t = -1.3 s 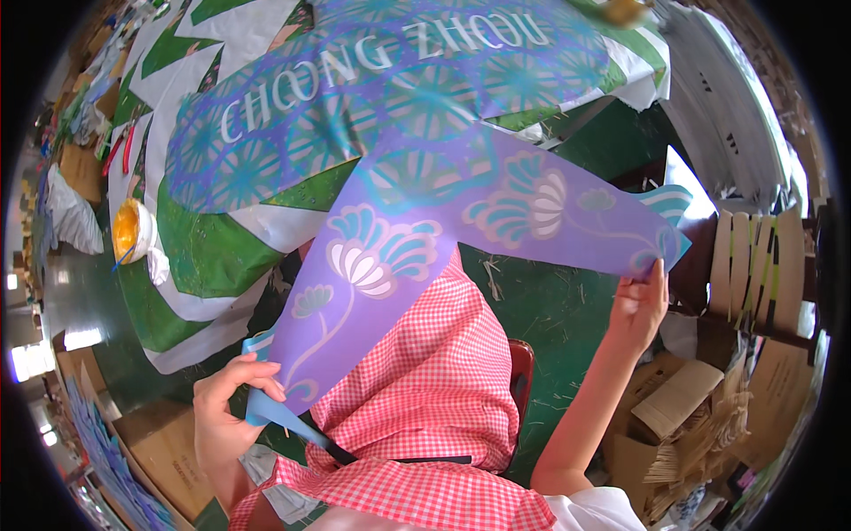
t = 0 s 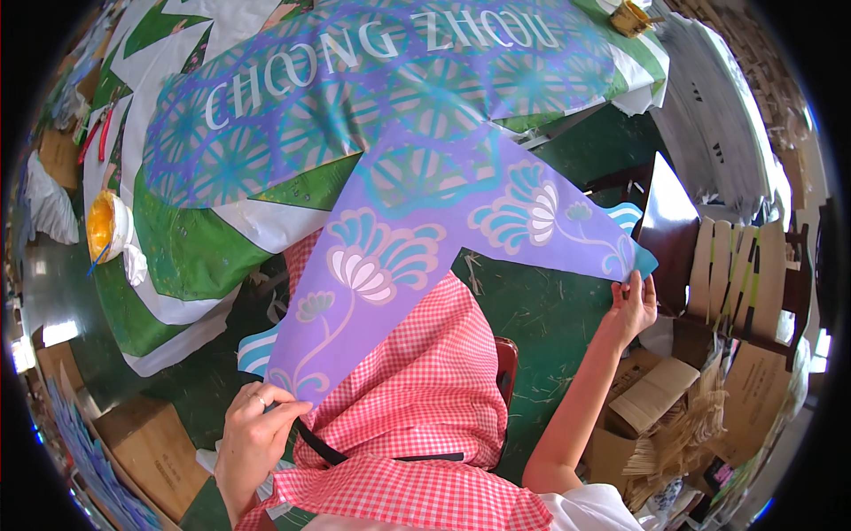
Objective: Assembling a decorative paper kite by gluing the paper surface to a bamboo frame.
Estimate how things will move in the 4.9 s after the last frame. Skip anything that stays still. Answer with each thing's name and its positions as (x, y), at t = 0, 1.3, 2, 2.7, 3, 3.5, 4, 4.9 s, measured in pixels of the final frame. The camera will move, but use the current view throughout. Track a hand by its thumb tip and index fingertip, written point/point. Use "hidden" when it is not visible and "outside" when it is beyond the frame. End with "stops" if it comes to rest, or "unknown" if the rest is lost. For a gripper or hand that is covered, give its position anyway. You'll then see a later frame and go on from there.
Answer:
purple and blue patterned kite paper: (412, 143) (393, 71) (332, 107) (334, 97) (337, 91) (334, 89) (339, 89) (327, 106)
bamboo kite frame: hidden (442, 264) (400, 265) (395, 273) (392, 274) (394, 273) (396, 274) (400, 263)
left hand: (295, 416)/(304, 403) (221, 7)/outside (317, 173)/(325, 149) (337, 157)/(338, 144) (330, 152)/(326, 142) (334, 149)/(336, 139) (337, 159)/(344, 153) (270, 253)/(277, 236)
right hand: (639, 271)/(645, 268) outside (390, 138)/(399, 126) (390, 129)/(400, 122) (389, 127)/(401, 121) (389, 129)/(401, 124) (392, 131)/(404, 126) (398, 147)/(403, 136)

